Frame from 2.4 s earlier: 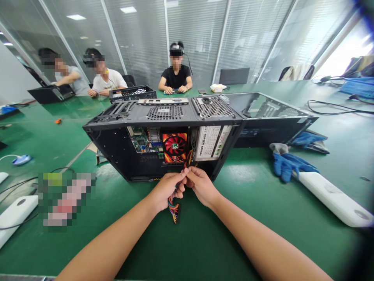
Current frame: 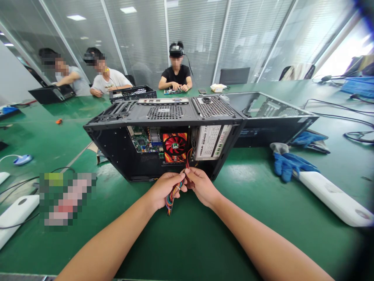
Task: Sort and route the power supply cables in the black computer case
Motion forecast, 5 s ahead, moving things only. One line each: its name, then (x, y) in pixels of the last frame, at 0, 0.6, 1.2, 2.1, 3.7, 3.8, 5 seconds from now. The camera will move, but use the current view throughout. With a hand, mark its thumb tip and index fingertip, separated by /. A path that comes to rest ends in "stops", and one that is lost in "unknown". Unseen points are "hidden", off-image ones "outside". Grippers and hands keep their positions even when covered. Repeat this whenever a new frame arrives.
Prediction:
multicolored power supply cable bundle with black connector: (179, 186) (185, 176) (186, 176) (185, 177) (184, 186) (185, 187) (181, 184)
left hand: (186, 172)/(185, 182) (185, 179)/(181, 188) (186, 179)/(183, 189) (187, 179)/(183, 188) (186, 179)/(190, 186) (187, 180)/(190, 187) (186, 176)/(186, 186)

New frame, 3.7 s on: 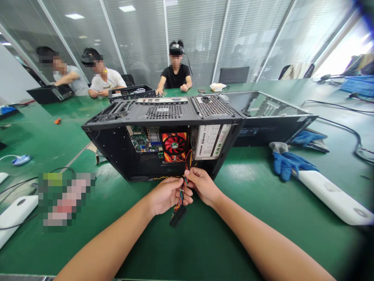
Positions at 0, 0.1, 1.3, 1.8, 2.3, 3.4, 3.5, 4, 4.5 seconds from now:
left hand: (186, 179)/(189, 186) (186, 180)/(189, 187) (186, 175)/(185, 186) (184, 176)/(185, 186) (188, 178)/(186, 189) (184, 182)/(184, 191) (184, 183)/(182, 191) (185, 182)/(185, 191) (184, 183)/(181, 190)

